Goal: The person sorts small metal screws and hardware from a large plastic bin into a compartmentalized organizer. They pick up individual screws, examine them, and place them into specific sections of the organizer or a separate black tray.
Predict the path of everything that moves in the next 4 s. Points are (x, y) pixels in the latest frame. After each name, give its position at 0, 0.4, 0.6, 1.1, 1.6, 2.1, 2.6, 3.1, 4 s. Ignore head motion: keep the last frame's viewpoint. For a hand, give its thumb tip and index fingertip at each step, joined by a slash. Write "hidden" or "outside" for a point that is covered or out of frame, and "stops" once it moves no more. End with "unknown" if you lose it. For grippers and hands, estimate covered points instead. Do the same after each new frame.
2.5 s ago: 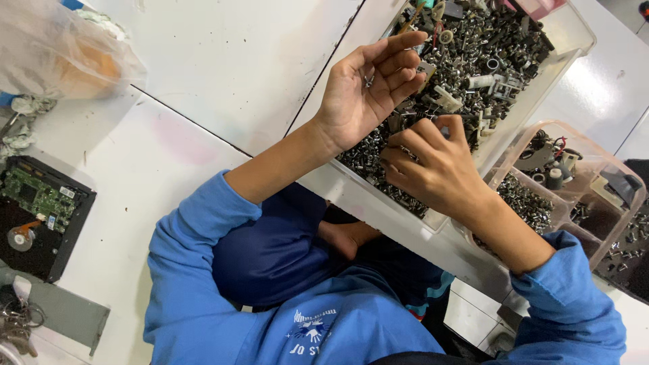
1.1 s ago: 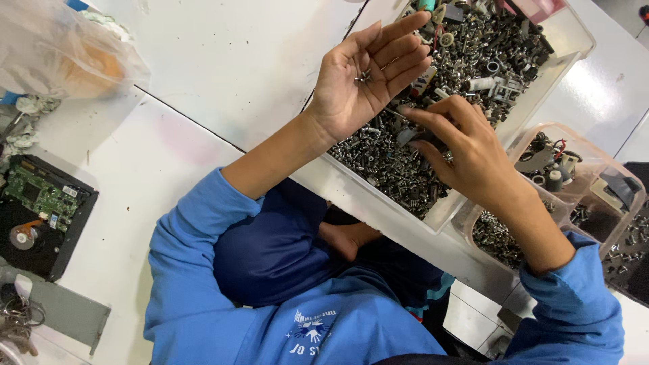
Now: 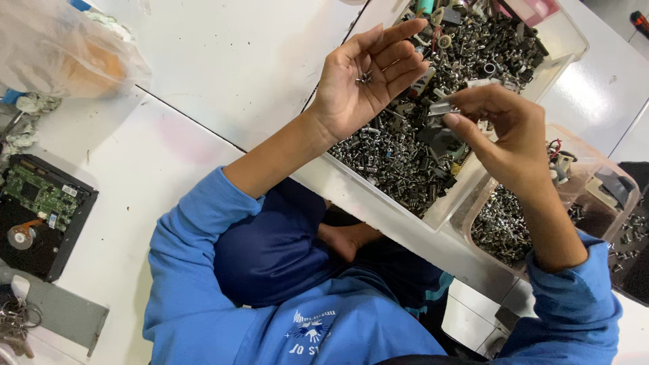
handful of small screws: (364, 78) (364, 77) (363, 79) (364, 79) (364, 78) (385, 113) (361, 79) (371, 94) (371, 96)
small silver metal bracket: (440, 108) (459, 94) (468, 81) hidden hidden hidden hidden hidden hidden
left hand: (377, 31)/(421, 25) (377, 30)/(421, 25) (377, 30)/(420, 26) (379, 31)/(421, 26) (380, 31)/(422, 28) (408, 66)/(450, 65) (372, 27)/(420, 23) (389, 44)/(434, 43) (388, 49)/(430, 50)
right hand: (445, 119)/(448, 102) (457, 100)/(468, 83) (443, 104)/(462, 93) (405, 122)/(407, 121) (413, 120)/(407, 120) (421, 116)/(430, 114) (396, 127)/(413, 116) (421, 113)/(427, 111) (404, 119)/(405, 118)

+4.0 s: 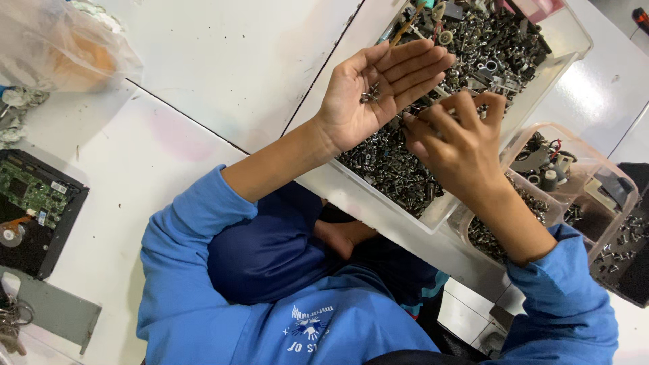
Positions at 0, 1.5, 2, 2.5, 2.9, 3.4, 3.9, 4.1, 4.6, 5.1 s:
handful of small screws: (370, 94) (380, 111) (346, 55) stops
dark gray plastic ring: hidden hidden (394, 96) (394, 96) (382, 89) (367, 105) (423, 81) (477, 51) (511, 32) (511, 32)
left hand: (388, 45)/(432, 48) (403, 67)/(447, 76) (356, 3)/(398, 1) outside/(395, 4) outside/(396, 4) (354, 0)/(391, 6) outside/(388, 3) stops
right hand: (403, 118)/(405, 117) (447, 121)/(446, 113) (394, 128)/(387, 116) (379, 157)/(378, 147) (386, 132)/(389, 90) (377, 147)/(373, 126) (418, 116)/(417, 107) (441, 90)/(443, 78) (388, 123)/(378, 121) (349, 117)/(351, 115)

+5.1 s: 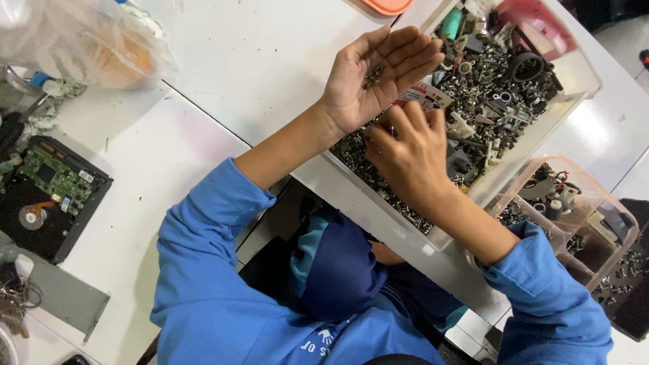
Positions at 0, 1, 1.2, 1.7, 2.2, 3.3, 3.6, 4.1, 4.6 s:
handful of small screws: (372, 77) (373, 77) (377, 83) (409, 163) (388, 99) stops
left hand: (386, 30)/(419, 33) (386, 31)/(418, 35) (393, 36)/(425, 42) (437, 122)/(484, 134) (405, 48)/(449, 55) (407, 51)/(444, 61) stops
right hand: (371, 133)/(373, 132) (366, 132)/(371, 141) (412, 153)/(408, 150) (446, 185)/(453, 182) (426, 175)/(441, 172) (420, 202)/(426, 200) (409, 195)/(414, 195) (403, 145)/(394, 134) (435, 185)/(433, 176)

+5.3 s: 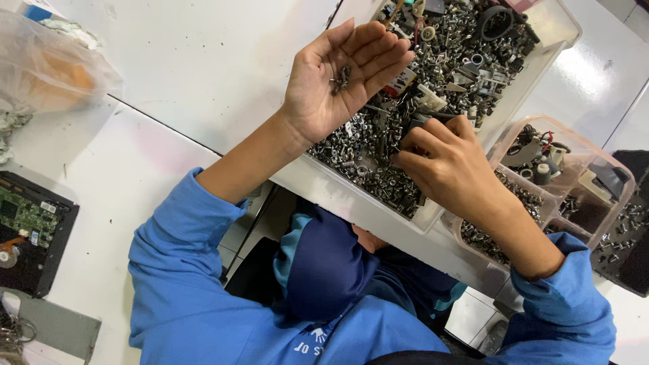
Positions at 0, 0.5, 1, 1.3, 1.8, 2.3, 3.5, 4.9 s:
handful of small screws: (340, 80) (341, 80) (343, 80) (342, 80) (362, 105) (378, 144) stops
single small screw: hidden hidden (443, 140) (457, 123) (452, 133) (407, 157) hidden hidden
left hand: (349, 26)/(382, 32) (351, 26)/(383, 33) (351, 27)/(382, 32) (351, 27)/(380, 32) (379, 52)/(428, 56) (403, 103)/(447, 106) (402, 102)/(446, 107) (377, 74)/(451, 100)
right hand: (395, 157)/(395, 160) (389, 166)/(395, 158) (449, 136)/(442, 138) (464, 119)/(453, 128) (460, 132)/(453, 128) (412, 158)/(417, 149) (420, 144)/(417, 146) (408, 141)/(403, 140)

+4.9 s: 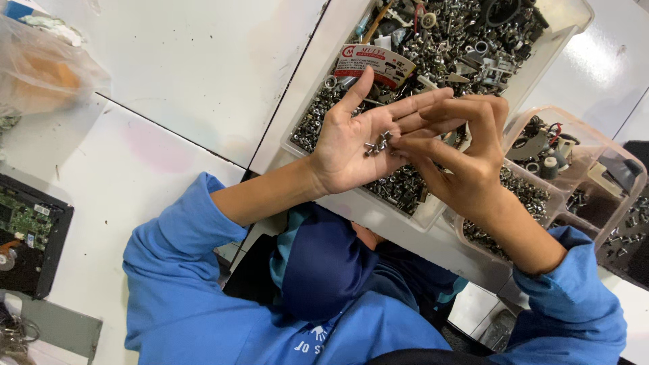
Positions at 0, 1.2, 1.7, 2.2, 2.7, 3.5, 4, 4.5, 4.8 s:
handful of small screws: (378, 144) (345, 87) stops
left hand: (372, 67)/(451, 94) (338, 8)/(417, 11) (339, 10)/(418, 14) (342, 10)/(417, 16) (344, 11)/(417, 19) (345, 15)/(414, 24) (346, 14)/(414, 23) (343, 18)/(409, 28) (343, 17)/(412, 24)
right hand: (405, 139)/(400, 138) (400, 148)/(409, 143) (417, 129)/(415, 133) (391, 184)/(389, 167) (404, 135)/(408, 133) (364, 159)/(364, 145) (385, 155)/(380, 153) (384, 163)/(389, 158) (387, 163)/(401, 163)

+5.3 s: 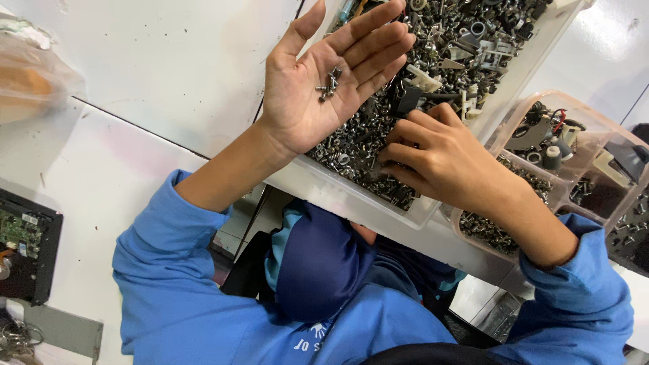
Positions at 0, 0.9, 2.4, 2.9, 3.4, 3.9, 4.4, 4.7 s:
right hand: (377, 169)/(387, 159) (394, 146)/(394, 137) (404, 188)/(405, 176) (424, 159)/(421, 149) (420, 134)/(426, 132) (425, 162)/(435, 148) (429, 134)/(425, 136) (408, 194)/(430, 183)

